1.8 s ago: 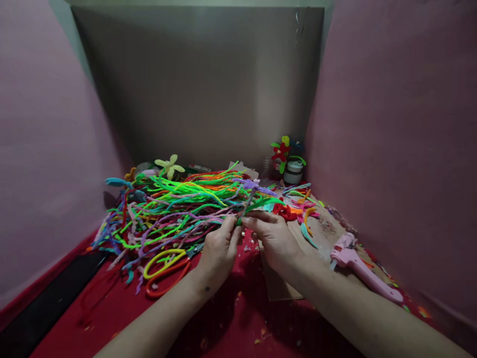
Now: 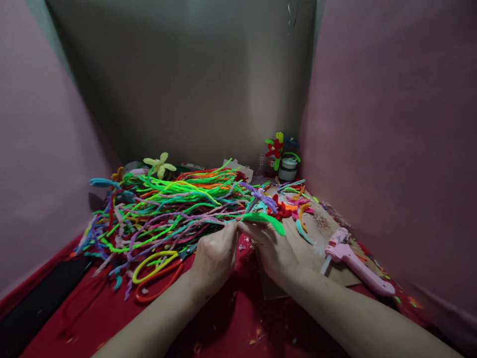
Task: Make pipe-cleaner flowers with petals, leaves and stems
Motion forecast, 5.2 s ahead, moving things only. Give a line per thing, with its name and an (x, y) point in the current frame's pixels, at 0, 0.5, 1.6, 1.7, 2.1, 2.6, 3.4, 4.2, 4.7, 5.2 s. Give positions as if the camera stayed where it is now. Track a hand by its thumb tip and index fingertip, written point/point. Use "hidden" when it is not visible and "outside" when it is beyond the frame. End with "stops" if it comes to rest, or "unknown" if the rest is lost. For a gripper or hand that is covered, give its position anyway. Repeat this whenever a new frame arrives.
purple pipe-cleaner flower with green leaf: (252, 208) (249, 209) (233, 217) (234, 217) (234, 217) (249, 202) (254, 207) (250, 202) (254, 203) (249, 202)
left hand: (237, 234)/(241, 233) (240, 227)/(238, 237) (225, 222)/(220, 220) (226, 224)/(220, 221) (227, 232)/(224, 227) (240, 227)/(235, 212) (232, 230)/(243, 225) (241, 225)/(237, 238) (243, 232)/(247, 230) (239, 226)/(243, 224)
right hand: (243, 224)/(243, 225) (240, 226)/(241, 226) (233, 240)/(228, 238) (234, 241)/(231, 238) (233, 242)/(233, 237) (244, 220)/(247, 220) (241, 222)/(236, 223) (242, 228)/(238, 220) (244, 226)/(246, 221) (242, 225)/(238, 217)

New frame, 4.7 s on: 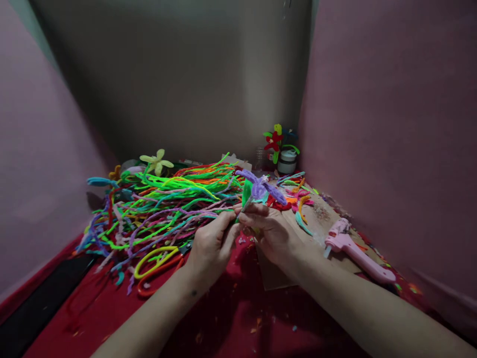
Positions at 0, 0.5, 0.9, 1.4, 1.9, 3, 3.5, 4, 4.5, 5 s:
purple pipe-cleaner flower with green leaf: (251, 195) (246, 195) (247, 193) (252, 195) (250, 197) (236, 194) (240, 209) (250, 203) (245, 195) (241, 197)
left hand: (241, 225)/(245, 223) (236, 219)/(241, 217) (236, 217)/(236, 229) (241, 225)/(243, 215) (234, 224)/(240, 223) (233, 214)/(236, 224) (238, 224)/(241, 233) (240, 228)/(243, 227) (242, 223)/(238, 234) (234, 229)/(234, 242)
right hand: (241, 219)/(243, 214) (238, 218)/(235, 209) (238, 219)/(234, 210) (242, 217)/(243, 210) (239, 217)/(238, 217) unknown

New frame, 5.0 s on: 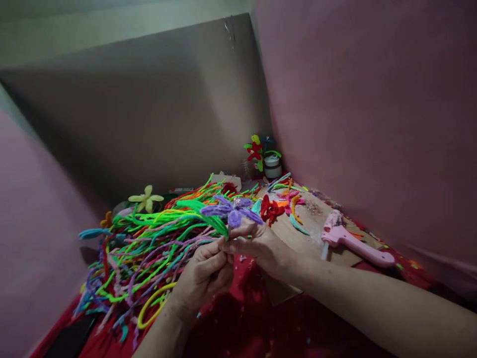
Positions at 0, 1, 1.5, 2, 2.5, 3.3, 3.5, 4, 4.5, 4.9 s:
purple pipe-cleaner flower with green leaf: (226, 219) (229, 212) (228, 213) (232, 213) (233, 216) (229, 213) (229, 216) (236, 219) (237, 222) (232, 218)
left hand: (225, 251)/(229, 265) (230, 244)/(229, 256) (227, 244)/(230, 258) (236, 250)/(237, 251) (233, 250)/(234, 247) (230, 244)/(230, 256) (226, 247)/(228, 264) (232, 252)/(236, 252) (234, 249)/(234, 268) (234, 248)/(234, 260)
right hand: (227, 247)/(230, 252) (223, 242)/(222, 245) (227, 243)/(226, 240) (230, 237)/(230, 237) (229, 239)/(226, 239) (227, 240)/(223, 238) (227, 242)/(228, 252) (229, 242)/(231, 238) (231, 239)/(234, 244) (229, 243)/(234, 240)

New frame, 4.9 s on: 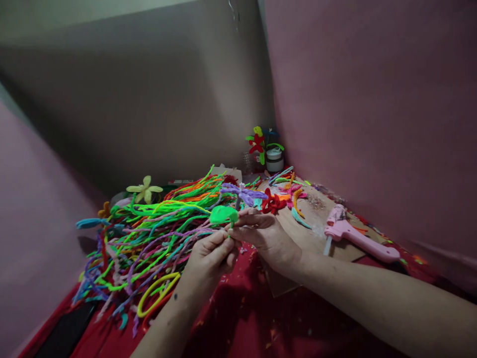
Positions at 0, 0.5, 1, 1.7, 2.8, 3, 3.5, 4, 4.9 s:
left hand: (236, 239)/(235, 251) (233, 242)/(237, 256) (237, 236)/(233, 253) (229, 245)/(230, 261) (239, 238)/(240, 243) (236, 236)/(237, 243) (228, 254)/(227, 265) (237, 244)/(242, 241) (230, 240)/(235, 248)
right hand: (231, 233)/(237, 231) (230, 236)/(236, 231) (228, 235)/(230, 235) (231, 240)/(234, 236) (232, 232)/(232, 233) (231, 233)/(229, 233) (226, 254)/(222, 252) (231, 231)/(230, 229) (230, 238)/(228, 235)

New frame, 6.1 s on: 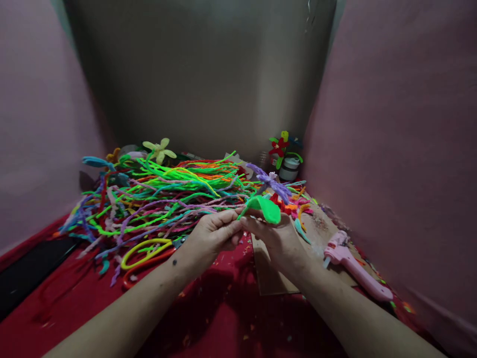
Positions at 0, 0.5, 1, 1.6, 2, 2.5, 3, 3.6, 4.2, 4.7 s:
purple pipe-cleaner flower with green leaf: (262, 197) (254, 195) (254, 199) (260, 199) (257, 191) (254, 190) (258, 190) (259, 195) (257, 195) (262, 199)
left hand: (248, 223)/(240, 237) (243, 228)/(235, 249) (242, 237)/(238, 252) (235, 230)/(241, 232) (243, 221)/(239, 239) (243, 222)/(242, 239) (250, 230)/(253, 231) (237, 227)/(244, 226) (245, 220)/(251, 223) (238, 226)/(242, 233)
right hand: (242, 218)/(239, 221) (243, 224)/(243, 218) (243, 228)/(244, 227) (243, 217)/(239, 223) (244, 221)/(241, 215) (245, 222)/(239, 213) (248, 218)/(244, 215) (244, 221)/(240, 223) (246, 221)/(242, 218) (242, 219)/(238, 219)

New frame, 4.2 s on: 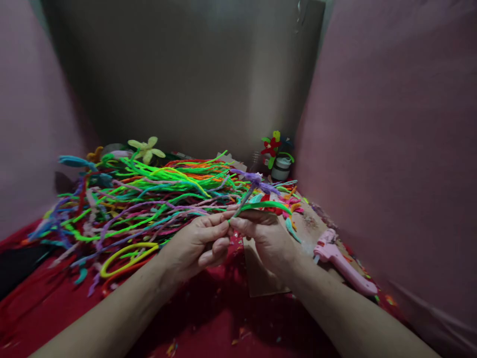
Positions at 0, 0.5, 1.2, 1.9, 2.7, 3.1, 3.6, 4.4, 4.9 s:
purple pipe-cleaner flower with green leaf: (250, 194) (255, 199) (256, 193) (247, 190) (248, 193) (252, 192) (253, 190) (265, 180) (258, 182)
left hand: (237, 221)/(244, 223) (231, 227)/(235, 233) (243, 225)/(242, 236) (235, 222)/(232, 238) (231, 229)/(234, 235) (227, 228)/(233, 229) (233, 224)/(233, 236) (252, 210)/(252, 212) (240, 209)/(240, 217)
right hand: (238, 221)/(234, 218) (234, 219)/(230, 219) (239, 219)/(243, 220) (237, 223)/(234, 215) (239, 219)/(244, 220) (240, 219)/(236, 219) (238, 218)/(236, 210) (253, 200)/(248, 198) (246, 201)/(242, 197)

